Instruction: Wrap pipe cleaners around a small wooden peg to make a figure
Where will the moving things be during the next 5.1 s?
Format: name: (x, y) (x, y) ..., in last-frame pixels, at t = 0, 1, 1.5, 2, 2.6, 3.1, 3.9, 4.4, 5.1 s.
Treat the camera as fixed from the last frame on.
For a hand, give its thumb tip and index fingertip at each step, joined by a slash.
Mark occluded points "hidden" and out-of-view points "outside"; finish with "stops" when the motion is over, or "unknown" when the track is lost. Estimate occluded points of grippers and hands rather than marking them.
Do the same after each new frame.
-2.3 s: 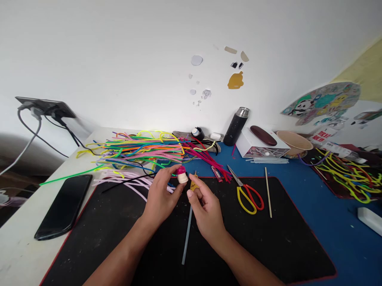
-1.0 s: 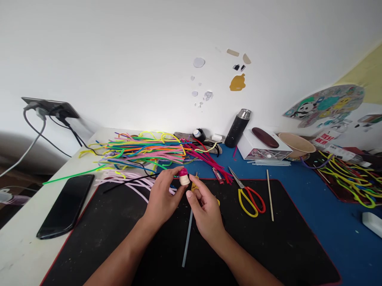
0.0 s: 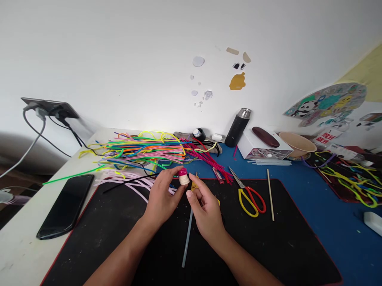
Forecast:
right hand: (189, 190)/(189, 174) (187, 191)/(187, 175) (195, 186)/(193, 174) (203, 172)/(197, 172) (207, 176)/(201, 176) (203, 178)/(198, 178) (194, 185)/(195, 186) stops

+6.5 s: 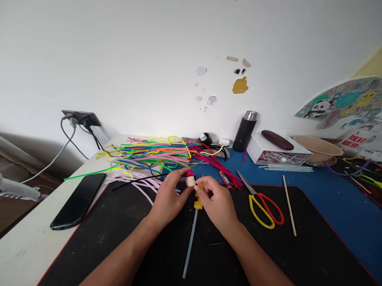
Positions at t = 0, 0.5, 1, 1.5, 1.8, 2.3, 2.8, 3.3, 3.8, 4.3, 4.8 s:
right hand: (197, 187)/(196, 186) (198, 186)/(196, 187) (198, 186)/(196, 187) (198, 186)/(195, 185) (198, 186)/(195, 185) (198, 187)/(196, 188) (199, 185)/(196, 187) (199, 186)/(196, 187) (199, 185)/(197, 186) (204, 180)/(201, 181) (202, 180)/(200, 183)

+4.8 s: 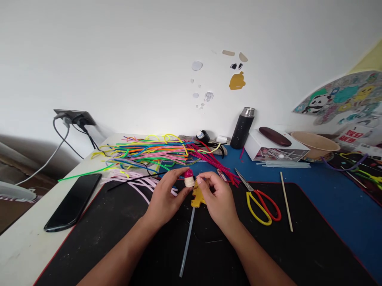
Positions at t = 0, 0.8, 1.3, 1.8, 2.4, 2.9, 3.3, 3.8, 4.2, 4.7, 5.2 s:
wooden peg figure with magenta pipe cleaner: (189, 179) (190, 180) (190, 180) (189, 179) (186, 177) (189, 176) (188, 177) (186, 180) (178, 174) (182, 182) (182, 180)
left hand: (188, 184)/(190, 170) (189, 186)/(192, 172) (189, 186)/(192, 172) (188, 185)/(189, 170) (187, 182)/(186, 169) (189, 186)/(190, 168) (184, 177)/(186, 171) (187, 181)/(187, 171) (180, 173)/(178, 167) (183, 180)/(183, 177) (179, 177)/(183, 173)
right hand: (199, 178)/(196, 181) (198, 179)/(196, 184) (198, 179)/(196, 184) (198, 177)/(196, 182) (191, 181)/(190, 185) (193, 179)/(192, 184) (194, 178)/(193, 186) (191, 181)/(191, 187) (196, 184)/(194, 187) stops

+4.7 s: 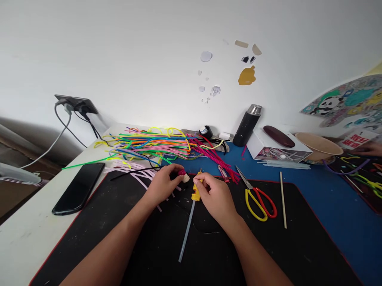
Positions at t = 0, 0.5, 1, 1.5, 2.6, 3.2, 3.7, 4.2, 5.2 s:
wooden peg figure with magenta pipe cleaner: (184, 176) (184, 175) (184, 173) (185, 174) (188, 172) (192, 177) stops
left hand: (185, 175)/(185, 171) (180, 171)/(185, 167) (180, 170)/(186, 167) (187, 177)/(189, 166) (187, 178)/(188, 157) (190, 182)/(195, 162) stops

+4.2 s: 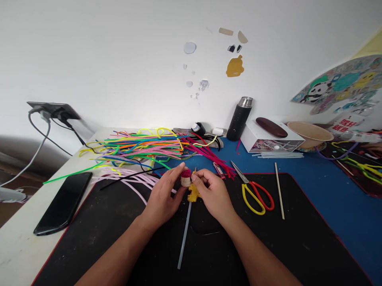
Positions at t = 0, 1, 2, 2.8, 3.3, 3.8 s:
right hand: (192, 175)/(192, 182) (193, 175)/(192, 182) (194, 173)/(194, 179) (200, 169)/(199, 175) (200, 176)/(199, 177) (203, 198)/(202, 189)

